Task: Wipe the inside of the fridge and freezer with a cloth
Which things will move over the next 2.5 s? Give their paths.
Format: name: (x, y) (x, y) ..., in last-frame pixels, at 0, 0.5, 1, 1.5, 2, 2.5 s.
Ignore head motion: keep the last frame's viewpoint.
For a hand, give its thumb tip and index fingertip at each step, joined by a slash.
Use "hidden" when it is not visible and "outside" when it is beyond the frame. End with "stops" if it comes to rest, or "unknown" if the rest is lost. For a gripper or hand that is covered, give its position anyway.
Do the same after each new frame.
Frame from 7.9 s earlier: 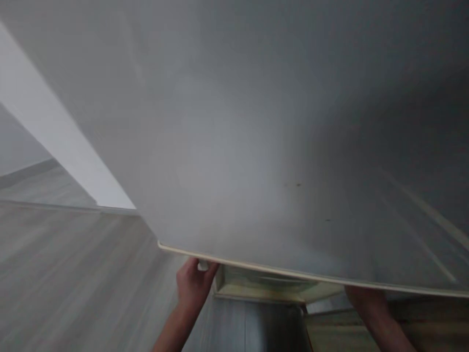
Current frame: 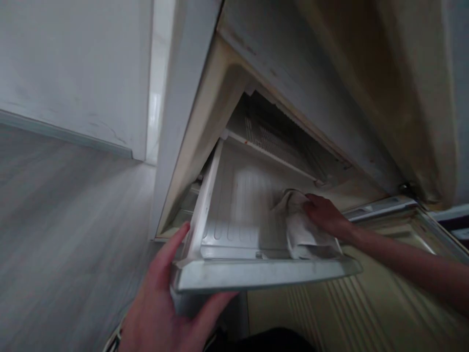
white cloth: (264, 189) (250, 174) (232, 186) (223, 235) (270, 189) hidden
large white freezer drawer: hidden (260, 222) (264, 221) (278, 221) (269, 224) (269, 226)

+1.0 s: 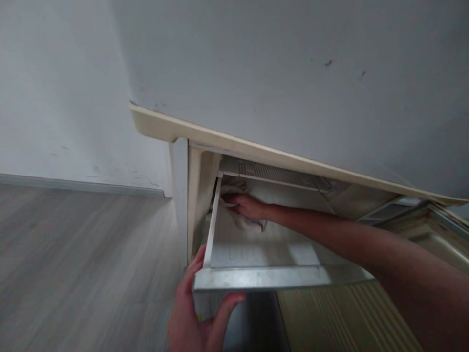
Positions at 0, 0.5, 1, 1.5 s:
white cloth: (240, 209) (235, 257) (277, 206) hidden
large white freezer drawer: (267, 240) (277, 239) (271, 242) (274, 244)
right hand: (225, 209)/(214, 206) (252, 277)/(250, 280) (277, 198)/(266, 199) unknown

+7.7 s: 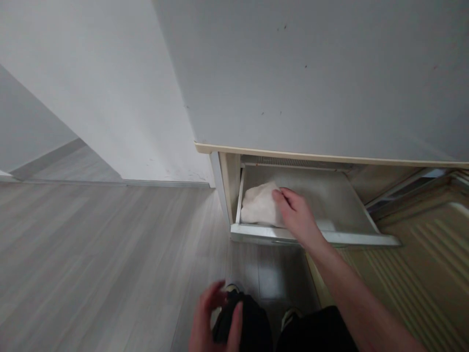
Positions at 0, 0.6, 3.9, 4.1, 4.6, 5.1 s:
white cloth: (261, 205) (310, 275) (294, 241) (297, 239) (302, 237) (302, 230)
large white freezer drawer: (304, 208) (303, 208) (290, 183) stops
white ribbed freezer drawer: hidden hidden (280, 209) (280, 209) (281, 208) (274, 220)
small clear-fronted freezer drawer: hidden hidden (271, 223) (274, 220) (282, 221) hidden
right hand: (272, 191)/(274, 204) (309, 239)/(306, 250) (306, 220)/(306, 224) (310, 218)/(310, 223) (320, 218)/(319, 222) (318, 212)/(317, 214)

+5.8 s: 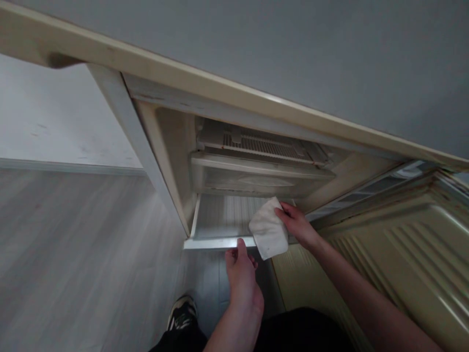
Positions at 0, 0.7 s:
white cloth: (269, 228) (245, 221)
white ribbed freezer drawer: (242, 223) (249, 241)
left hand: (239, 237)/(240, 246) (242, 256)/(247, 260)
right hand: (272, 210)/(271, 213) (258, 209)/(254, 208)

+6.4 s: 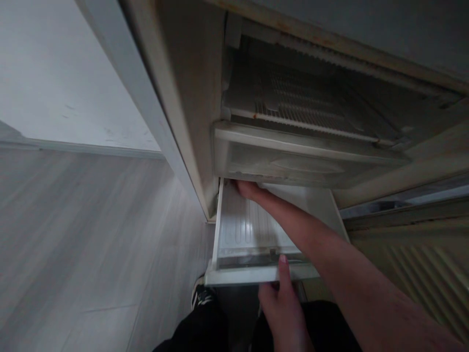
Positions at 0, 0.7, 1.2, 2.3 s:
right hand: (228, 179)/(223, 179) (253, 221)/(247, 224) (245, 176)/(240, 173) (264, 179)/(262, 168)

